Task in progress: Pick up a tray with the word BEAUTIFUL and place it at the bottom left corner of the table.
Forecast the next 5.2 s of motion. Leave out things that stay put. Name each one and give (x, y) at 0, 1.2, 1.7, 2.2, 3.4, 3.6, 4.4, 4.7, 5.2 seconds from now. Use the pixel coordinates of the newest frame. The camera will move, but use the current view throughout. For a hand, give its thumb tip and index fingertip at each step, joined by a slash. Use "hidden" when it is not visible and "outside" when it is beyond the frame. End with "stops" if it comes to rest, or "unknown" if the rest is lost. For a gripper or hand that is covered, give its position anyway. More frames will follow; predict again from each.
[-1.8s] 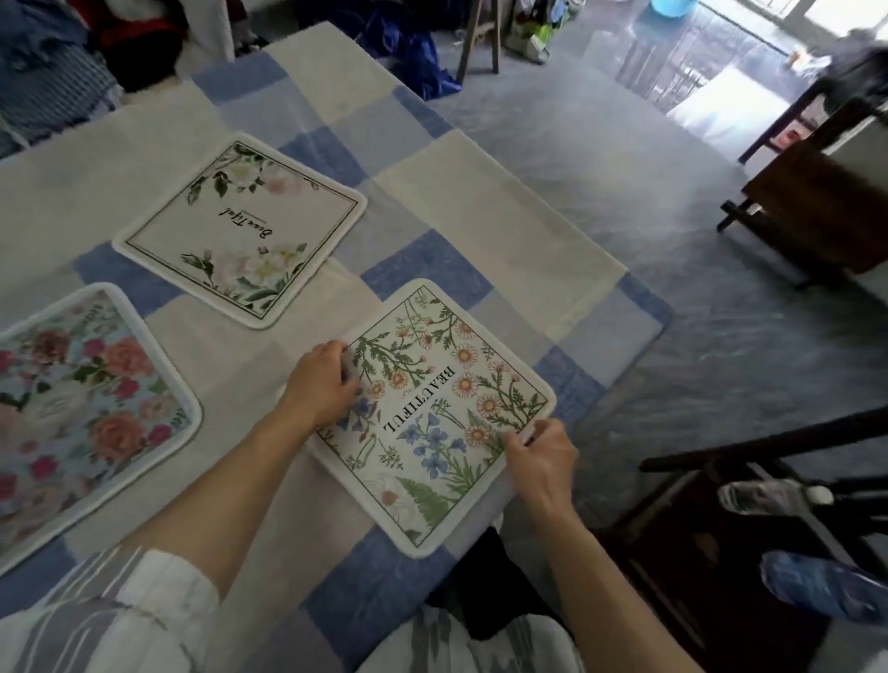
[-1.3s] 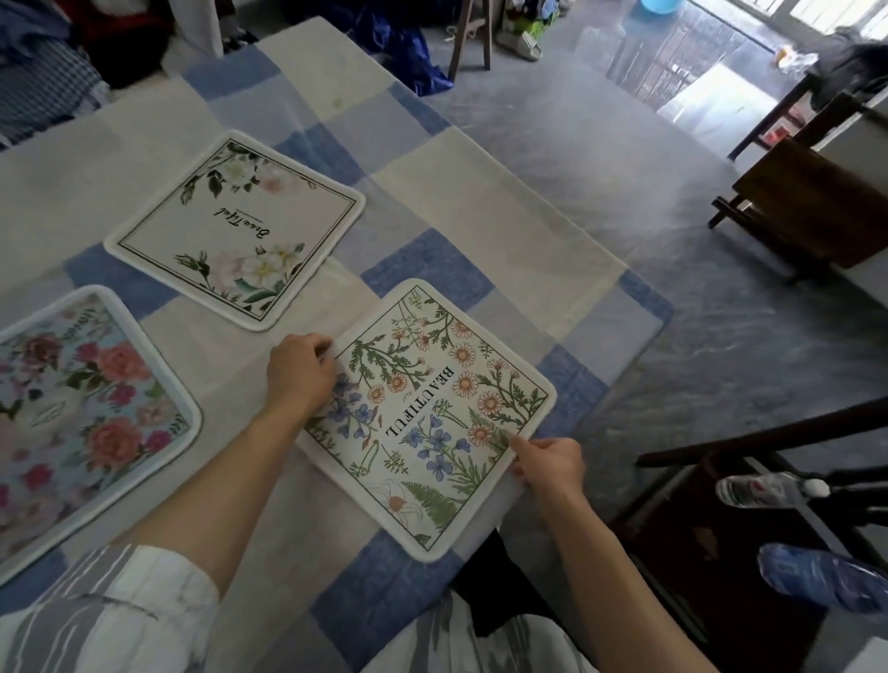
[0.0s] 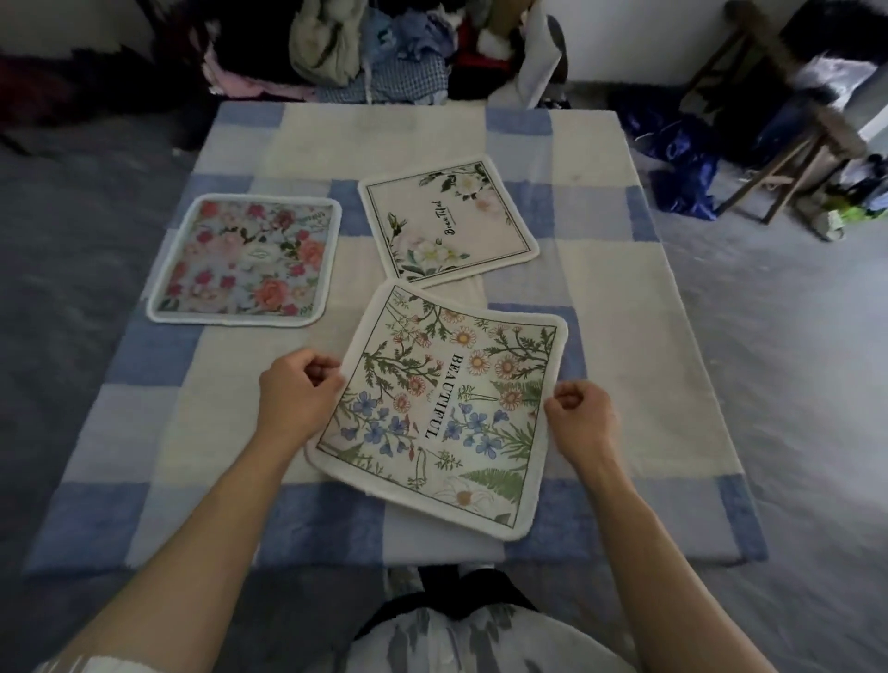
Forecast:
wildflower tray with BEAUTIFUL in capitals: (441, 398) (437, 431) (432, 429) (433, 430) (440, 392) (441, 391) (436, 430) stops
left hand: (340, 376)/(339, 364) (338, 433)/(335, 436) (393, 351)/(390, 347) (433, 363)/(436, 339) (375, 327)/(374, 326) (362, 343)/(361, 339) (349, 422)/(346, 414) (349, 433)/(345, 425) (354, 434)/(351, 422)
right hand: (549, 402)/(546, 399) (520, 402)/(522, 393) (526, 445)/(543, 438) (500, 496)/(520, 514) (541, 433)/(534, 439) (550, 411)/(542, 418) (531, 408)/(530, 409) (526, 433)/(531, 418) (502, 446)/(527, 425)

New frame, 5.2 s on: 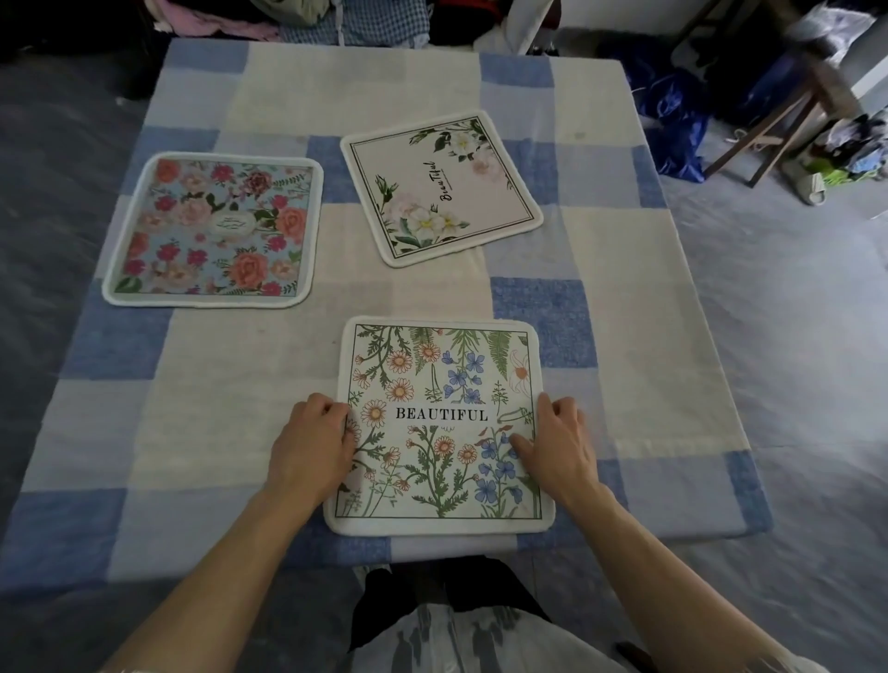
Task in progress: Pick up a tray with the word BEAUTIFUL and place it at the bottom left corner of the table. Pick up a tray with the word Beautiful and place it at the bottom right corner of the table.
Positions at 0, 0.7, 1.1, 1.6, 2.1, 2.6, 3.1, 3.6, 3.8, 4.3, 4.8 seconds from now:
left hand: (353, 426)/(348, 412) (339, 418)/(338, 410) (322, 434)/(317, 427) (321, 423)/(318, 418) (337, 424)/(330, 406) (347, 425)/(341, 406) (352, 422)/(339, 412) (436, 387)/(420, 345) (456, 383)/(438, 342) (625, 348)/(603, 339) (677, 280)/(663, 282)
right hand: (512, 432)/(537, 409) (549, 420)/(546, 410) (535, 393)/(526, 382) (537, 407)/(532, 396) (509, 430)/(523, 411) (502, 433)/(524, 414) (493, 427)/(521, 412) (549, 435)/(590, 387) (588, 417)/(616, 375) (769, 325)/(768, 297) (815, 264)/(795, 250)

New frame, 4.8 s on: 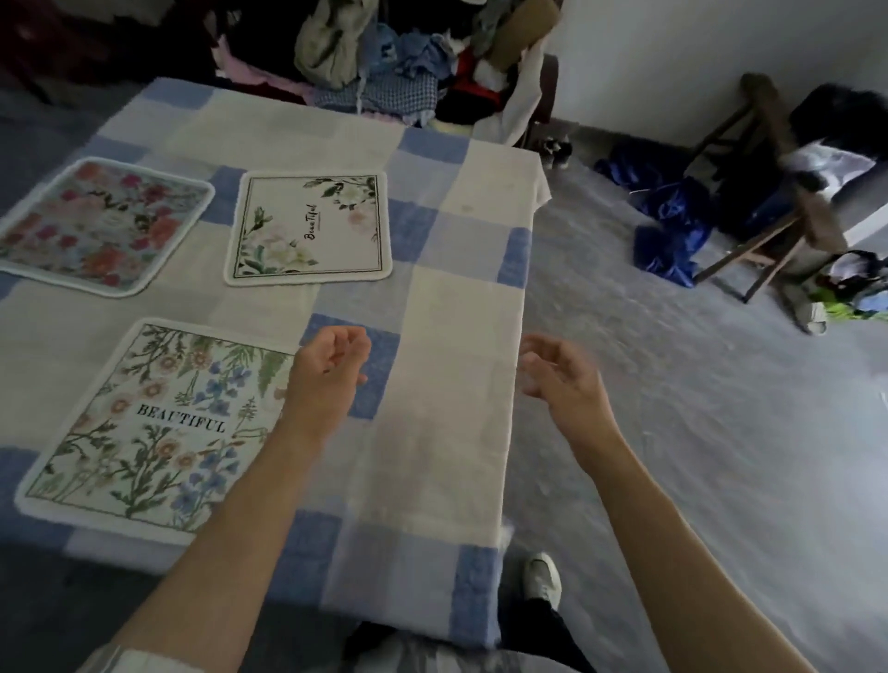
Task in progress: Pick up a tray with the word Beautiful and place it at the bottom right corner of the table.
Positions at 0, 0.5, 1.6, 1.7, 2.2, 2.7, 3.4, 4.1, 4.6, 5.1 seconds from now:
white rose tray with Beautiful in script: (312, 223) (312, 223) (312, 223) (312, 223) (312, 223) (312, 223) (312, 223) (313, 214) (319, 184) (372, 157)
left hand: (363, 336)/(367, 337) (541, 311)/(545, 309) (448, 164)/(454, 164) (447, 163)/(454, 162) (395, 161)/(397, 160) (304, 194)/(306, 197) (294, 257)/(291, 258) (296, 263)/(290, 250) (295, 238)/(290, 231) (336, 209)/(328, 204)
right hand: (528, 355)/(527, 338) (704, 285)/(705, 272) (533, 88)/(522, 93) (519, 83)/(508, 89) (445, 72)/(439, 70) (359, 90)/(348, 88) (326, 148)/(319, 150) (327, 162)/(328, 163) (337, 125)/(336, 124) (395, 93)/(396, 90)

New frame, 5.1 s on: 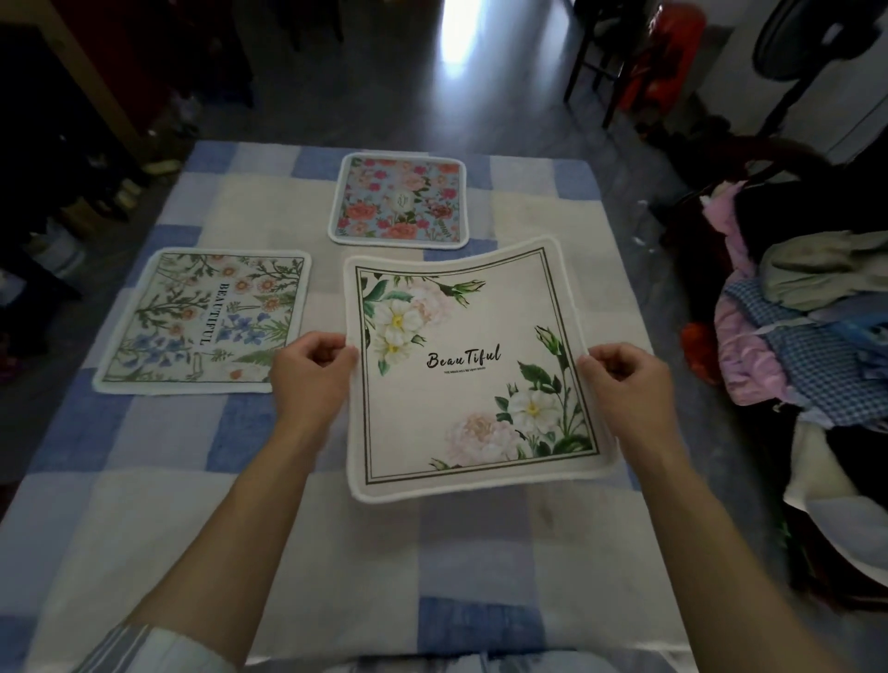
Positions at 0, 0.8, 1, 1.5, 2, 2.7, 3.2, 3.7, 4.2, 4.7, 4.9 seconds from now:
white rose tray with Beautiful in script: (465, 362) (429, 467) (374, 457) (379, 445) (381, 476) (383, 483) (386, 483) (386, 493) (384, 501) stops
left hand: (353, 349)/(351, 338) (279, 454)/(279, 454) (244, 438)/(242, 439) (266, 442)/(266, 421) (276, 473)/(279, 456) (282, 483)/(283, 466) (289, 478)/(288, 463) (278, 497)/(274, 494) (277, 495)/(274, 490) (276, 501)/(273, 494) (285, 505)/(270, 470)
right hand: (582, 354)/(583, 354) (571, 463)/(570, 467) (510, 456)/(510, 458) (503, 450)/(502, 448) (489, 476)/(487, 481) (485, 495)/(483, 495) (482, 493)/(485, 489) (490, 494)/(492, 478) (491, 518)/(492, 503) (493, 524)/(491, 508) (484, 513)/(496, 489)

